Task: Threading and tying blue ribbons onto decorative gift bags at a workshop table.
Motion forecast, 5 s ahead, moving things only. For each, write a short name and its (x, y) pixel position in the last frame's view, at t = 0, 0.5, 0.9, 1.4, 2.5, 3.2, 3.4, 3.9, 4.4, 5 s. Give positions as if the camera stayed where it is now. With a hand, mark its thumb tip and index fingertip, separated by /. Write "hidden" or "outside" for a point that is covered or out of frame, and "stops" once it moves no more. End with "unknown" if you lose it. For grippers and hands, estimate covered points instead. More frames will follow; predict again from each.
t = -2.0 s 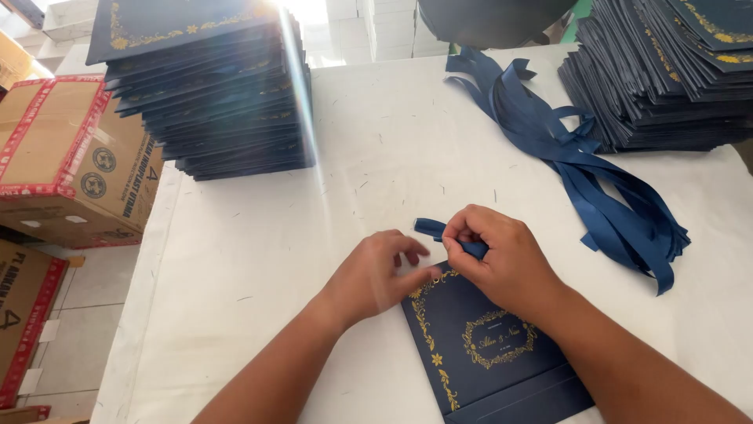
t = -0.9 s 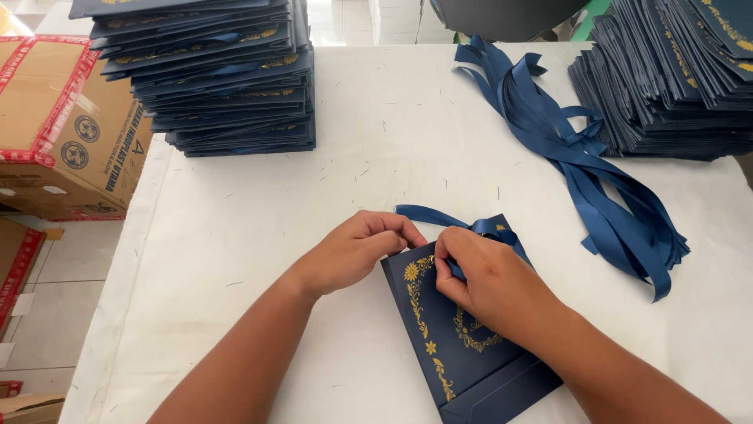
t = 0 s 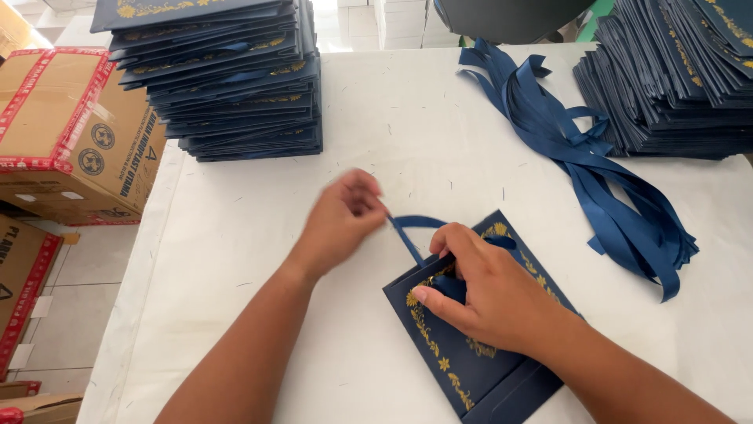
navy gift bag with gold floral border: (486, 323) (476, 338) (455, 339) (440, 334) stops
blue satin ribbon: (445, 269) (450, 299) (439, 295) (421, 273) (419, 252) (424, 252) (427, 253) (419, 257) (424, 255) (427, 256)
left hand: (380, 215)/(378, 199) (400, 224)/(366, 249) (390, 236)/(378, 240) (415, 248)/(398, 239) (399, 242)/(399, 236) (422, 283)/(379, 260) (391, 219)/(358, 248) (375, 217)/(366, 223) (400, 241)/(383, 231) (394, 207)/(367, 215)
right hand: (420, 289)/(435, 257) (468, 215)/(470, 211) (452, 226)/(457, 228) (453, 257)/(461, 242) (454, 264)/(452, 249) (456, 251)/(455, 246) (463, 205)/(475, 221) (451, 216)/(451, 220) (445, 213)/(453, 226) (443, 212)/(446, 201)

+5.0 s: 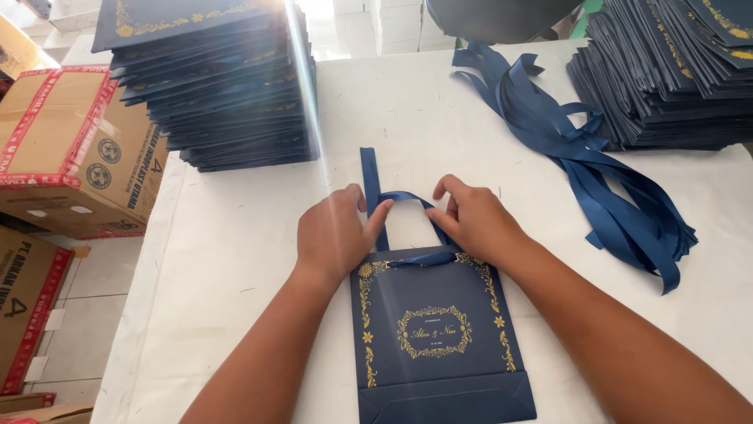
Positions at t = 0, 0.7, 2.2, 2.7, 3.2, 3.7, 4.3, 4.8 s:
blue satin ribbon: (421, 256) (436, 245) (416, 215) (415, 208) (414, 203) (415, 214) (419, 215) (409, 202)
left hand: (387, 209)/(362, 217) (446, 263)/(426, 245) (401, 163)/(401, 155) (411, 168)/(414, 159) (390, 158)/(403, 144) (407, 173)/(414, 161) (404, 170)/(411, 170) (377, 139)/(392, 138)
right hand: (437, 211)/(439, 201) (438, 187)/(441, 188) (406, 163)/(407, 168) (413, 157)/(419, 162) (414, 155)/(414, 165) (389, 173)/(393, 184) (393, 177)/(398, 183) (402, 182)/(396, 175)

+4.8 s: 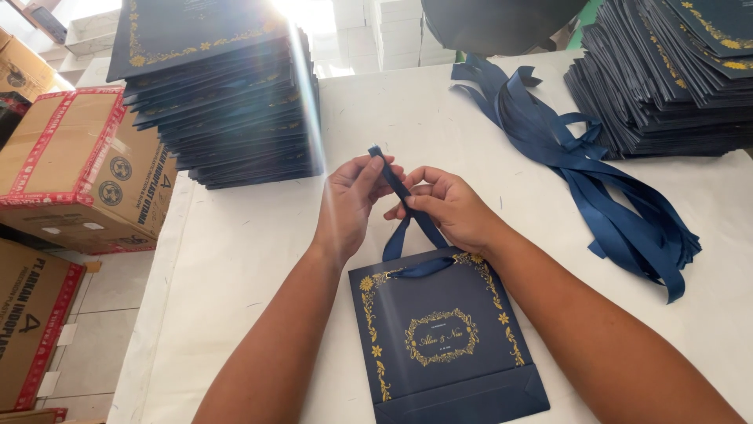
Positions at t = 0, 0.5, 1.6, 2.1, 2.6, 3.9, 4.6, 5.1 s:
navy gift bag with gold floral border: (445, 338) (433, 295) (415, 276) (408, 305) (408, 292) (417, 290) stops
blue satin ribbon: (413, 218) (395, 191) (402, 202) (387, 212) (397, 215) (401, 209) stops
left hand: (380, 157)/(395, 156) (352, 156)/(364, 159) (384, 190)/(373, 154) (368, 208)/(356, 139) (394, 201)/(370, 141) (391, 184)/(390, 165) (393, 192)/(396, 191) (382, 177)/(387, 183)
right hand: (405, 199)/(399, 191) (411, 195)/(411, 175) (393, 188)/(392, 186) (382, 213)/(383, 219) (403, 205)/(408, 220) (412, 190)/(411, 187) (406, 194)/(410, 187) (406, 193)/(403, 190)

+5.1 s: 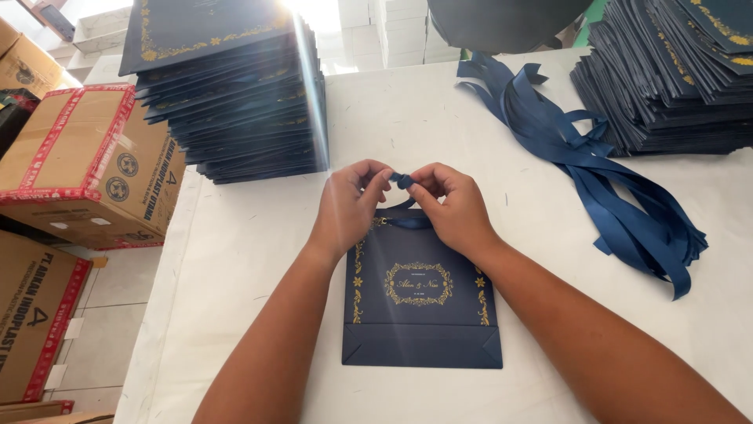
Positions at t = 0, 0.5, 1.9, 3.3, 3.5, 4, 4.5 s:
left hand: (388, 171)/(393, 177) (403, 175)/(402, 166) (417, 191)/(417, 167) (419, 191)/(418, 176) (410, 186)/(409, 185) (408, 183)/(414, 189) (413, 188)/(416, 193)
right hand: (412, 187)/(409, 184) (414, 186)/(406, 185) (417, 176)/(418, 176) (421, 185)/(425, 173) (422, 187)/(425, 172) (433, 166)/(428, 167) (422, 188)/(424, 181)

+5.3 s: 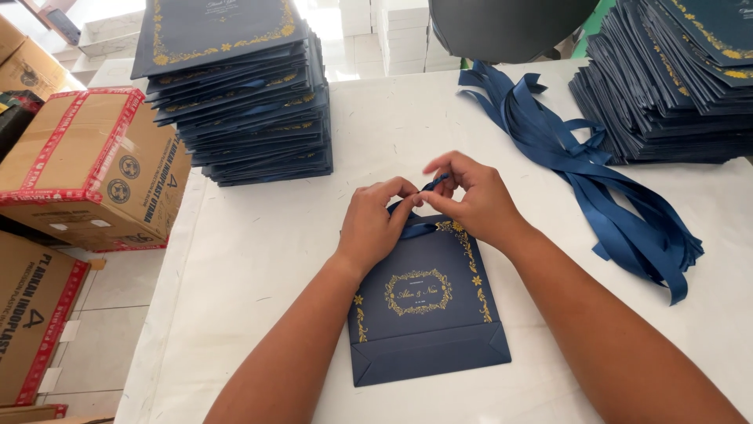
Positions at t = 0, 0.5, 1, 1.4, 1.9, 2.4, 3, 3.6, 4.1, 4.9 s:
navy gift bag with gold floral border: (422, 297) (421, 297) (436, 293) (555, 339) (539, 407) (510, 400) (434, 263) (460, 230) (427, 223) (404, 63)
blue satin ribbon: (416, 214) (415, 210) (443, 185) (564, 212) outside (481, 418) (428, 197) (409, 168) (399, 157) hidden
left hand: (420, 196)/(420, 203) (415, 195)/(415, 203) (416, 199)/(412, 200) (455, 326)/(418, 315) outside/(490, 412) outside (392, 256)/(380, 218) (403, 259)/(396, 226) (367, 230)/(363, 205) (391, 252)/(394, 226)
right hand: (426, 195)/(427, 177) (433, 194)/(434, 187) (456, 150)/(463, 145) (605, 133)/(709, 64) outside outside/(514, 389) (477, 285)/(474, 277) (492, 283)/(474, 258) (498, 241)/(490, 212) (436, 123)/(410, 83)

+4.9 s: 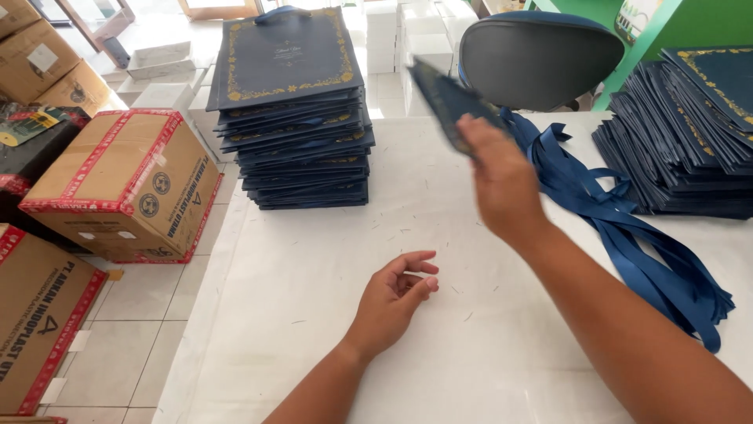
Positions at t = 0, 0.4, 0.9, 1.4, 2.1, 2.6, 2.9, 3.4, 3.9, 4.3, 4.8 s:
navy gift bag with gold floral border: (456, 108) (422, 164) (417, 154) (431, 157) stops
navy gift bag with gold floral border: (724, 82) (724, 82) (724, 82) (724, 82) (724, 82) (724, 82) outside (627, 221) (495, 344) (488, 352) (488, 352)
blue satin ribbon: hidden hidden hidden hidden hidden hidden hidden hidden hidden (603, 200) (472, 303)
left hand: (433, 280)/(434, 255) (438, 287)/(446, 272) (440, 290)/(446, 277) (441, 293)/(450, 280) (441, 297)/(447, 284) (437, 297)/(445, 284) (438, 298)/(446, 285) (427, 280)/(430, 259) (482, 357)/(478, 288) (477, 363)/(472, 292) (491, 317)/(492, 263)
right hand: (480, 162)/(460, 126) (411, 198)/(410, 165) (404, 186)/(404, 156) (474, 211)/(477, 195) outside outside outside (600, 270)/(583, 247) (561, 203)/(569, 206) (586, 199)/(591, 195) (483, 313)/(501, 317)

